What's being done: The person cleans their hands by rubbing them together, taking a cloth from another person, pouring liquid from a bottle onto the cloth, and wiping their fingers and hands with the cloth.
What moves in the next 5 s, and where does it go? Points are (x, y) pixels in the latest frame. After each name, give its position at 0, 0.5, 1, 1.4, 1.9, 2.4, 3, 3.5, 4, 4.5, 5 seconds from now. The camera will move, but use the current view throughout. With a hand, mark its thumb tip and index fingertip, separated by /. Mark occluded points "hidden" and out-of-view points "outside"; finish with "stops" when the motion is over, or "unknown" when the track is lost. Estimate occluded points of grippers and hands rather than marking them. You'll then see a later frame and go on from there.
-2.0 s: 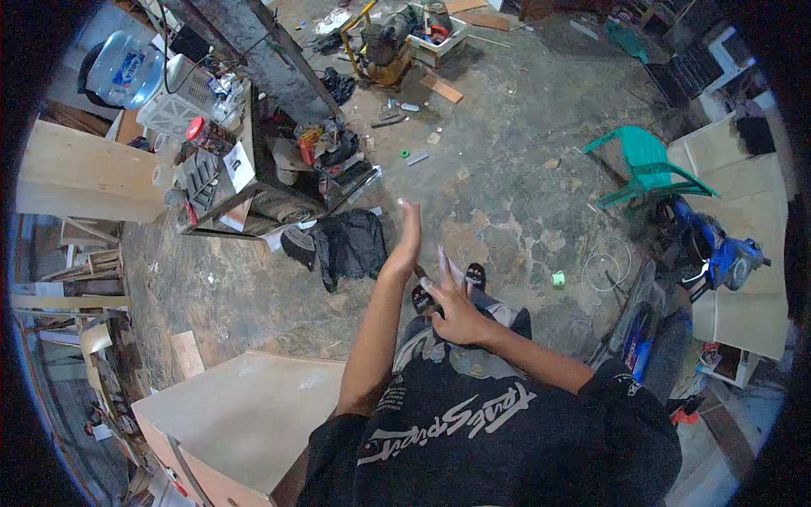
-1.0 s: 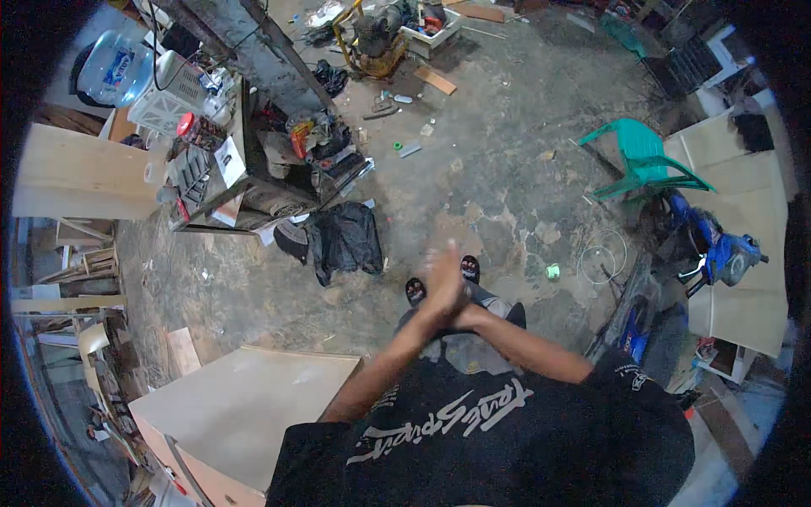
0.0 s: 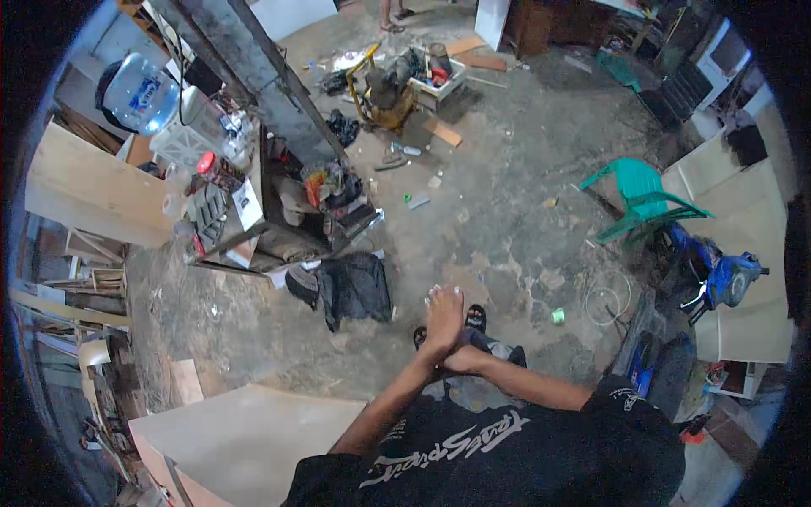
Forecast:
left hand: (462, 304)/(451, 287) (444, 304)/(428, 287) (465, 295)/(444, 251) (524, 420)/(541, 324) (443, 323)/(443, 274) (467, 335)/(462, 267) (487, 355)/(480, 282) (362, 299)/(370, 253) (336, 328)/(370, 277) (325, 343)/(361, 256) (451, 358)/(418, 276)
right hand: (434, 360)/(425, 343) (441, 363)/(428, 333) (438, 361)/(427, 329) (453, 394)/(425, 362) (450, 394)/(426, 354) (459, 391)/(436, 356) (442, 400)/(422, 359) (447, 363)/(422, 334) (445, 314)/(439, 327) (402, 380)/(399, 313) (440, 223)/(423, 169)

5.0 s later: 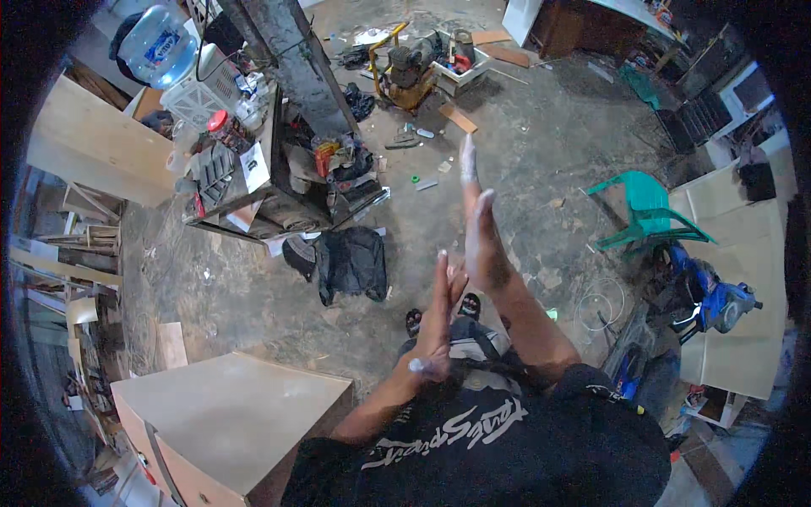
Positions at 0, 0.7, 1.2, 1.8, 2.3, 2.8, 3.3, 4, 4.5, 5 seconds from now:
left hand: (471, 341)/(440, 254) (441, 270)/(386, 205) (456, 341)/(419, 232) (324, 300)/(363, 193) (388, 283)/(372, 228) (363, 294)/(412, 210) (535, 115)/(566, 125) (577, 21)/(588, 40) outside/(587, 11) outside
right hand: (485, 201)/(463, 147) (463, 258)/(424, 171) (511, 168)/(452, 148) (408, 253)/(413, 214) (421, 223)/(408, 255) (447, 212)/(426, 227) (592, 140)/(571, 134) (604, 41)/(593, 45) (597, 11)/(587, 14) outside

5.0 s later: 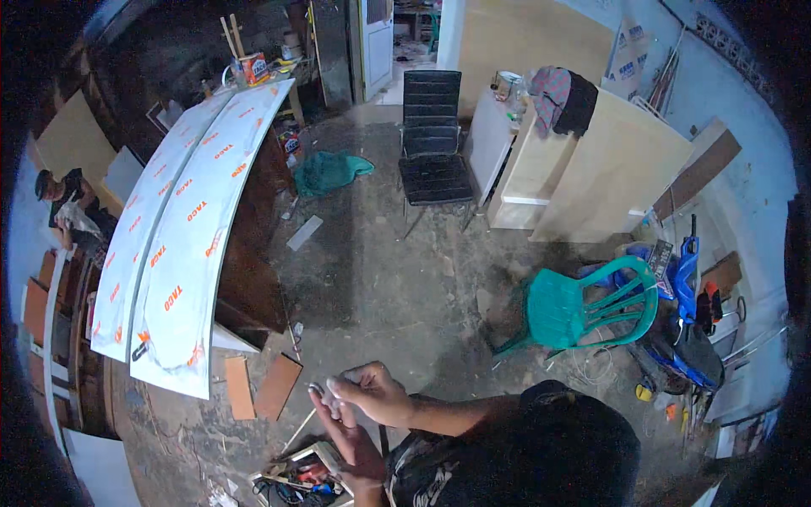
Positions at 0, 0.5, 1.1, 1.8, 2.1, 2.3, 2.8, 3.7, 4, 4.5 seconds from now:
left hand: (335, 441)/(315, 387) (247, 399)/(291, 329) (348, 350)/(389, 293) (497, 140)/(505, 143) (507, 119)/(503, 145) (483, 91)/(495, 100) (487, 86)/(494, 98) (463, 135)/(474, 136) (464, 143)/(475, 144) (458, 125)/(456, 130)
right hand: (332, 380)/(333, 403) (299, 331)/(295, 334) (409, 272)/(403, 255) (523, 163)/(509, 152) (535, 121)/(519, 123) (506, 98)/(506, 102) (511, 85)/(505, 94) unknown

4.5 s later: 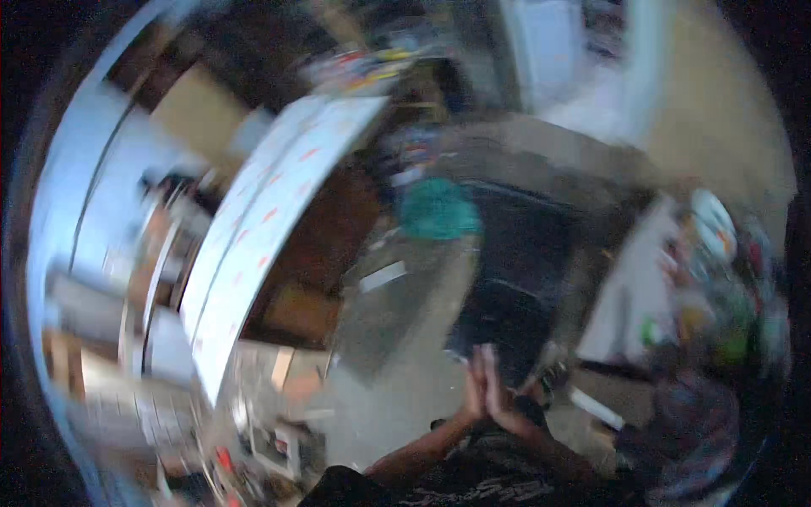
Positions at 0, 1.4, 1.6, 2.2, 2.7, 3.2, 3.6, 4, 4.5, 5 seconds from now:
left hand: (471, 372)/(489, 354) (278, 506)/(288, 505) outside (245, 479)/(252, 476) (230, 466)/(240, 469) (224, 444)/(231, 443) (199, 420)/(204, 420) (207, 419)/(211, 418) (193, 394)/(197, 393) (189, 382)/(192, 383)

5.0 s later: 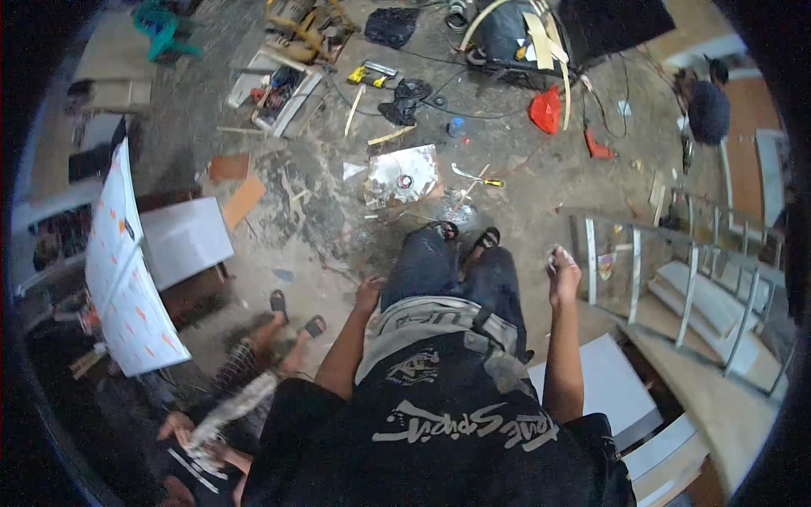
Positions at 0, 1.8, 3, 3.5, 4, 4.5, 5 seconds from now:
stained white cloth: (217, 442) (217, 442) (217, 442) (217, 442) (217, 442) (299, 292) (326, 352)
left hand: (377, 283)/(375, 277) (418, 343)/(415, 333) (300, 309)/(283, 313) (350, 346)/(338, 340) (358, 349)/(353, 343) (353, 349)/(353, 341) (322, 385)/(299, 336)
right hand: (557, 250)/(553, 248) (411, 192)/(413, 197) (295, 287)/(293, 305) (248, 312)/(257, 291) (261, 292)/(258, 297) (287, 287)/(296, 282) (312, 340)/(303, 340)

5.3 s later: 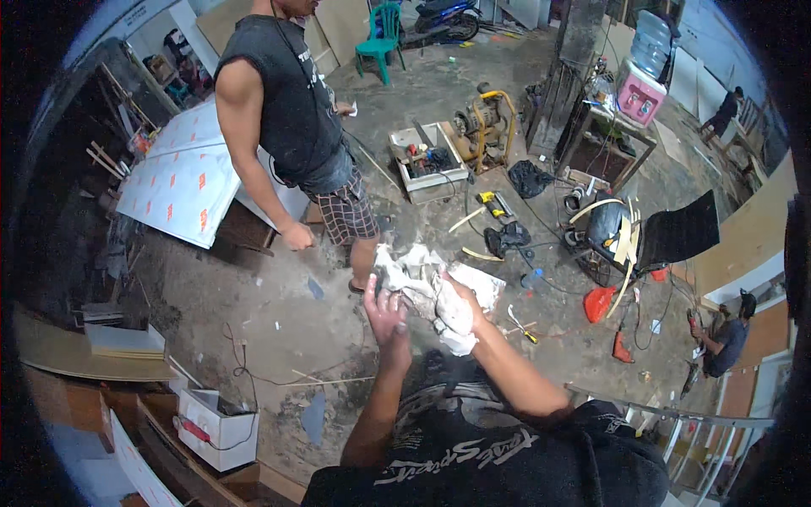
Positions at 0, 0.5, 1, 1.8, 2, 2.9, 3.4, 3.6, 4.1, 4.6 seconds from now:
stained white cloth: (428, 292) (397, 304) (408, 307) (408, 322) (426, 321) (394, 330) (425, 326) (427, 329) (445, 317) (623, 315)
left hand: (404, 323)/(372, 279) (399, 335)/(345, 296) (387, 336)/(338, 312) (363, 345)/(346, 318) (388, 346)/(370, 316) (399, 348)/(378, 317) (421, 345)/(396, 313) (409, 344)/(389, 320) (421, 356)/(391, 308) (500, 330)/(508, 311)
right hand: (440, 273)/(420, 271) (418, 336)/(418, 270) (407, 351)/(411, 328) (399, 361)/(391, 343) (417, 366)/(410, 352) (431, 374)/(416, 356) (438, 341)/(436, 326) (428, 345)/(423, 329) (437, 361)/(428, 338) (540, 338)/(527, 331)

